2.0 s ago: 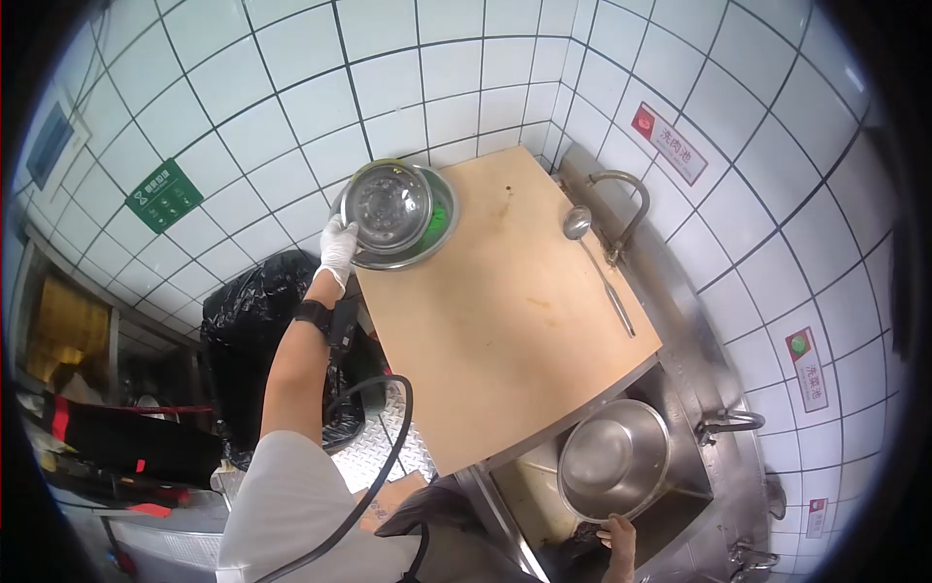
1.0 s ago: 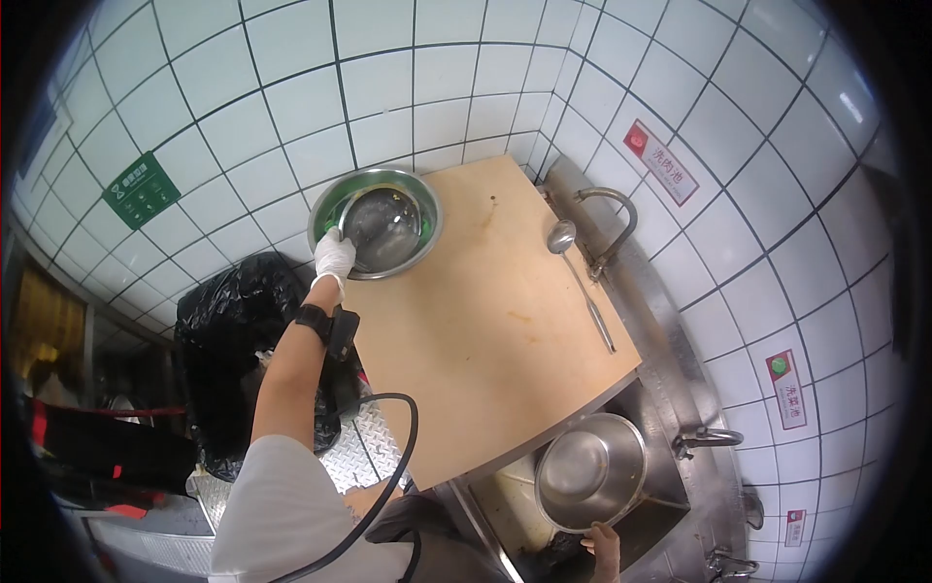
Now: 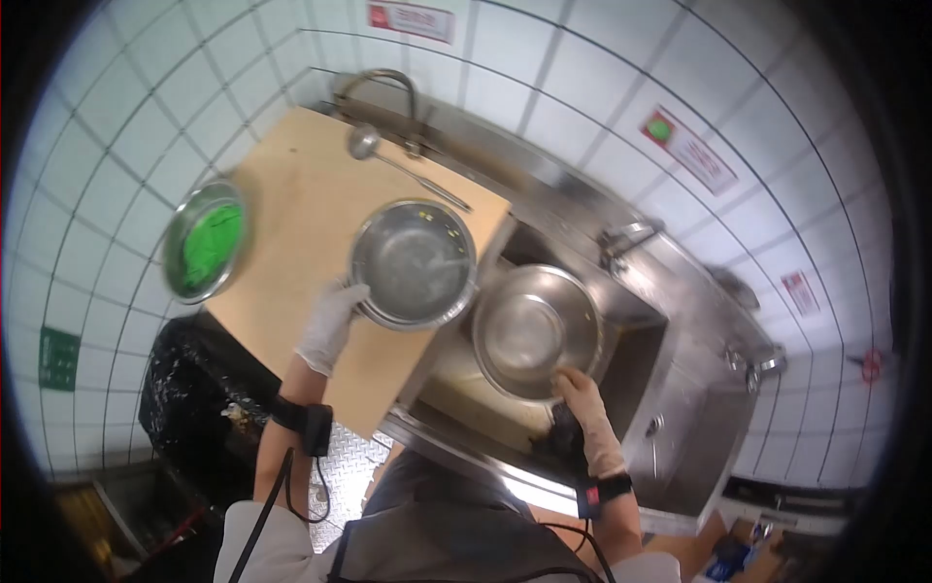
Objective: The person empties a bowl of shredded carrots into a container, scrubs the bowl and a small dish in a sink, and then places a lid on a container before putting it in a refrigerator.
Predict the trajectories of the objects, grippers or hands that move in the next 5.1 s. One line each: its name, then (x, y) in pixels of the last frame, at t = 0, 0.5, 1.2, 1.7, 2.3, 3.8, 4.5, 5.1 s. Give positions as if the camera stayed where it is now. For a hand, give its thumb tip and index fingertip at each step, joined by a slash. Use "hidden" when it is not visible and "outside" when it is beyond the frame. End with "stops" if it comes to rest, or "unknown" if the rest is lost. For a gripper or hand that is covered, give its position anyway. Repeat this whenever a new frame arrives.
small steel bowl: (414, 264) (456, 324) (395, 300) stops
left hand: (365, 288)/(373, 278) (419, 340)/(427, 333) (360, 283)/(379, 273) (393, 269)/(410, 267) (387, 271)/(403, 276) (379, 273)/(401, 271) (340, 297)/(338, 298) (400, 306)/(402, 301)
right hand: (560, 378)/(556, 372) (541, 329)/(533, 319) (400, 271)/(378, 271) (379, 264)/(387, 270) (389, 261)/(386, 285) (375, 268)/(382, 289) (438, 294)/(440, 281) (502, 311)/(499, 305)

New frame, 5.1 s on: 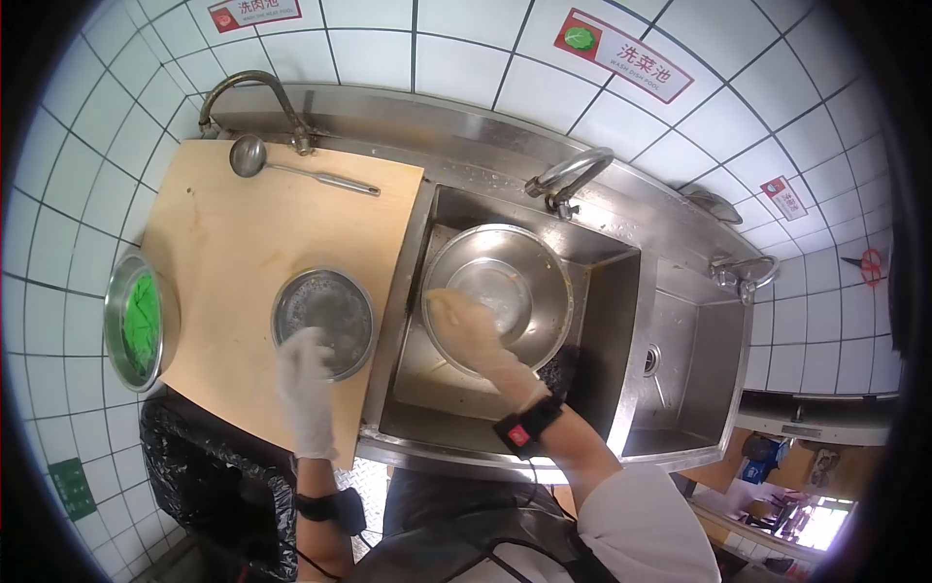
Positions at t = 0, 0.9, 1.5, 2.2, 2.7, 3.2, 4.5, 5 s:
large steel bowl: (498, 299) (494, 303) (493, 303) (512, 302) (502, 313) (497, 310) (496, 302) (495, 319)
dark steel wool scrubber: (561, 372) (561, 372) (561, 372) (565, 365) (566, 271) (515, 262) (537, 286) (483, 267)
left hand: (313, 345)/(316, 335) (422, 322)/(407, 316) (428, 307)/(418, 305) (456, 293)/(457, 295) (447, 311)/(452, 308) (444, 310)/(441, 316) (433, 305)/(428, 313) (437, 302)/(433, 308)
right hand: (437, 304)/(432, 297) (537, 253)/(544, 217) (551, 236)/(576, 206) (541, 381)/(562, 353) (543, 298)/(562, 258) (524, 258)/(527, 250) (543, 277)/(554, 271) (489, 248)/(488, 244)

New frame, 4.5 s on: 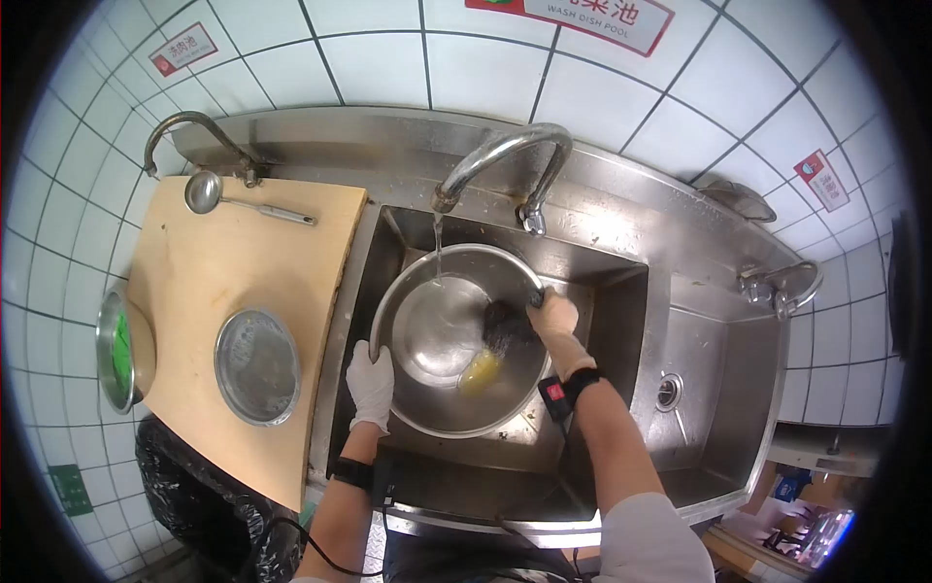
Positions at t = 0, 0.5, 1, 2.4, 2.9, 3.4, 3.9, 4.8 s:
large steel bowl: (459, 341) (457, 361) (469, 350) (460, 357) (505, 369) (469, 397) (454, 383) (475, 340)
dark steel wool scrubber: (513, 319) (430, 302) (510, 312) (508, 303) (423, 418) (571, 373) stops
left hand: (379, 346)/(375, 355) (383, 343)/(379, 349) (393, 342)/(396, 351) (405, 381)/(404, 392) (432, 411)/(427, 426) (406, 416)/(401, 426) (376, 386)/(378, 391) (374, 235)/(395, 228)
right hand: (527, 305)/(542, 296) (451, 275)/(451, 271) (505, 350)/(498, 307) (500, 325)/(478, 298) (415, 425)/(394, 401) (521, 349)/(540, 320) (509, 247)/(518, 206) (408, 216)/(385, 223)

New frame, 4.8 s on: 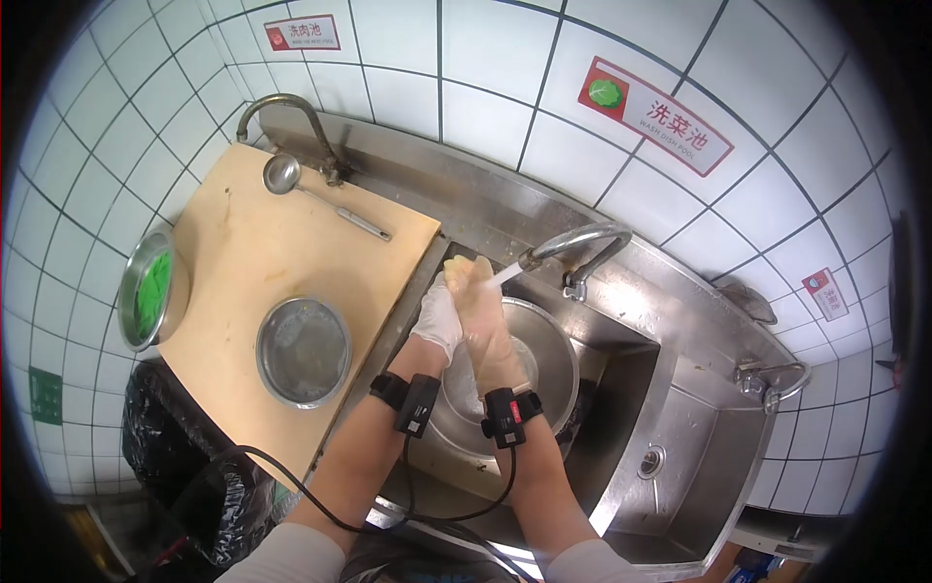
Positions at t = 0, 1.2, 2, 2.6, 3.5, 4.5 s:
large steel bowl: (510, 376) (499, 377) (516, 402) (531, 486) (507, 515) (473, 533)
left hand: (447, 267)/(464, 265) (430, 390)/(425, 380) (429, 420)/(428, 415) (406, 434)/(408, 425) (472, 461)/(485, 449) (414, 455)/(429, 458)
right hand: (480, 259)/(458, 259) (576, 330)/(574, 327) (598, 422)/(598, 415) (596, 559)/(590, 572) outside (448, 568)/(453, 573)

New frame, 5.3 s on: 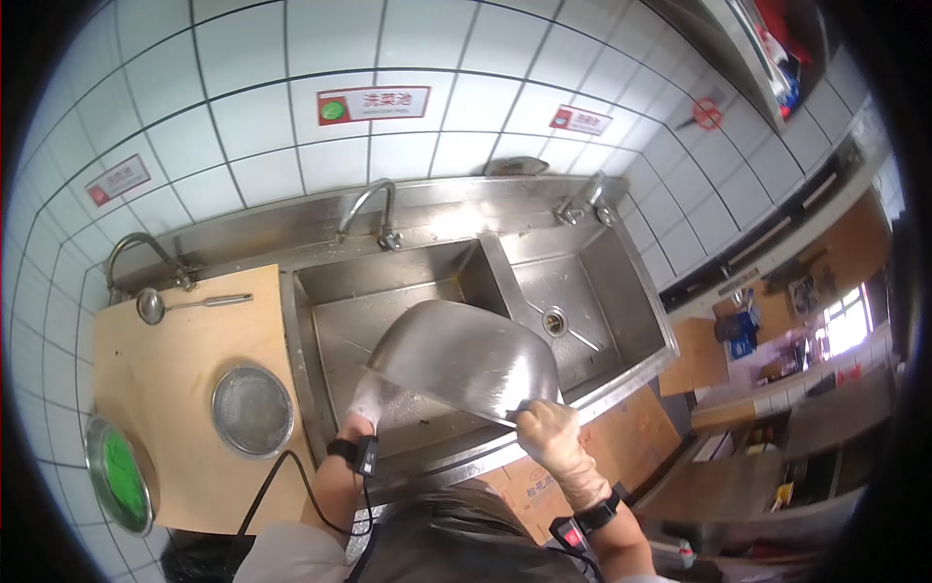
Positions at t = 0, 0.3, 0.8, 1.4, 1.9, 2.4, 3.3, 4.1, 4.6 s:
large steel bowl: (466, 361) (489, 354) (514, 348) (514, 360) (515, 368) (531, 365) (574, 434) (609, 366) (623, 398)
chrome faucet handle: (390, 240) (391, 240) (388, 239) (369, 236) (389, 232) (389, 230) (388, 242) stops
left hand: (380, 367)/(391, 363) (401, 249)/(393, 236) (420, 245)/(405, 231) (442, 203)/(443, 185) (404, 246)/(410, 234) (411, 246)/(409, 230) (565, 302)/(571, 248) (411, 407)/(413, 388) (444, 509)/(450, 497)
right hand: (522, 422)/(523, 425) (552, 410)/(557, 414) (588, 392)/(590, 405) (592, 401)/(596, 413) (600, 401)/(600, 409) (610, 399)/(613, 410) (603, 411)/(606, 423) (656, 443)/(661, 458) (655, 439)/(663, 456)

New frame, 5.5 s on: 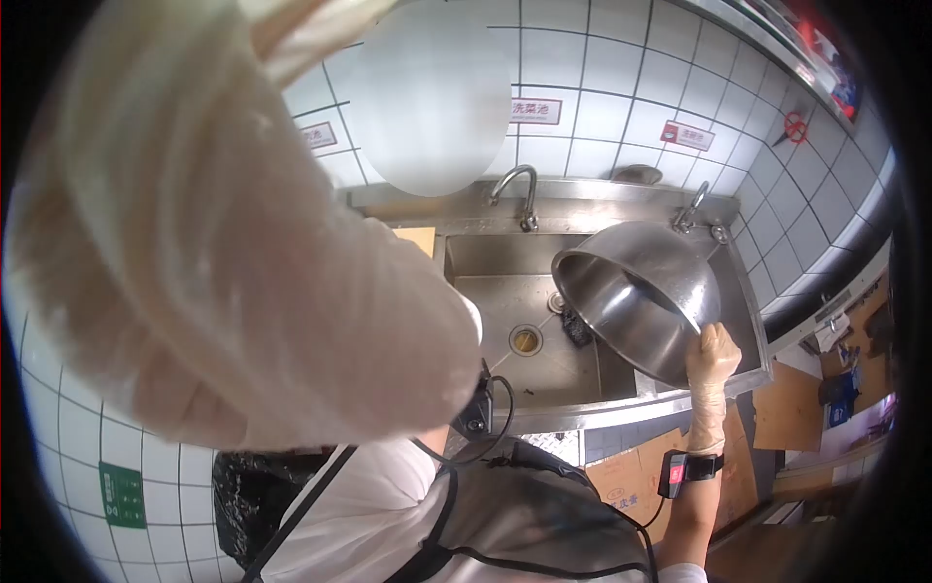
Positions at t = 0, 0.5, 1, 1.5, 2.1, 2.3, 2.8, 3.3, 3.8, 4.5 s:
large steel bowl: (638, 300) (668, 313) (746, 362) (835, 417) outside outside outside outside hidden hidden
left hand: (259, 389)/(194, 46) (673, 77)/(681, 30) unknown
right hand: (704, 336)/(706, 344) (720, 360)/(722, 367) (772, 401)/(766, 414) (826, 501)/(821, 507) outside outside outside outside unknown

